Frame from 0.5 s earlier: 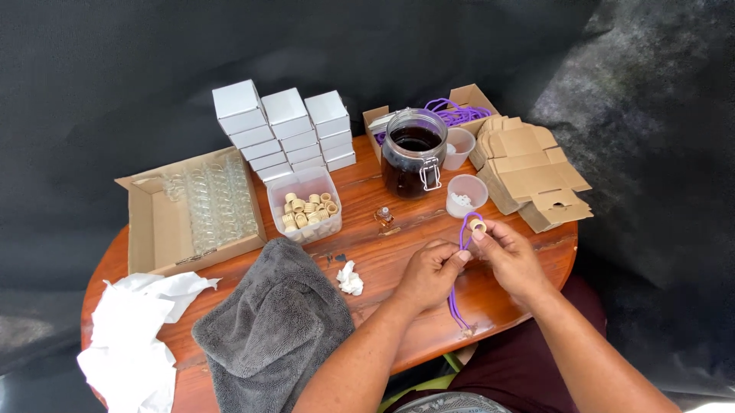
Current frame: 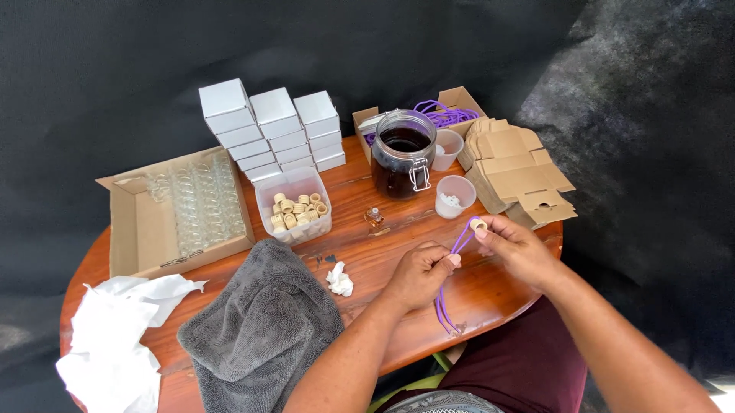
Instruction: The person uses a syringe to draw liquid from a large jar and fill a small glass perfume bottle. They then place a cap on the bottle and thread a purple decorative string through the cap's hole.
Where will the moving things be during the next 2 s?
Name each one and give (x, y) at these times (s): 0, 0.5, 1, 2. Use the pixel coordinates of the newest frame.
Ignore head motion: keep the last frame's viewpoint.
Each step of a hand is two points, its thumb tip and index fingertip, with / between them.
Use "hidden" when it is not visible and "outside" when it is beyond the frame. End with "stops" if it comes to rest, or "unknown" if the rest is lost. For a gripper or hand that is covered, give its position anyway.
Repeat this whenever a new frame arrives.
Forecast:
left hand: (457, 259)/(450, 271) (454, 265)/(450, 273) (456, 270)/(450, 276) (447, 245)/(454, 252)
right hand: (480, 232)/(470, 226) (490, 236)/(484, 239) (487, 235)/(503, 241) (467, 247)/(460, 237)

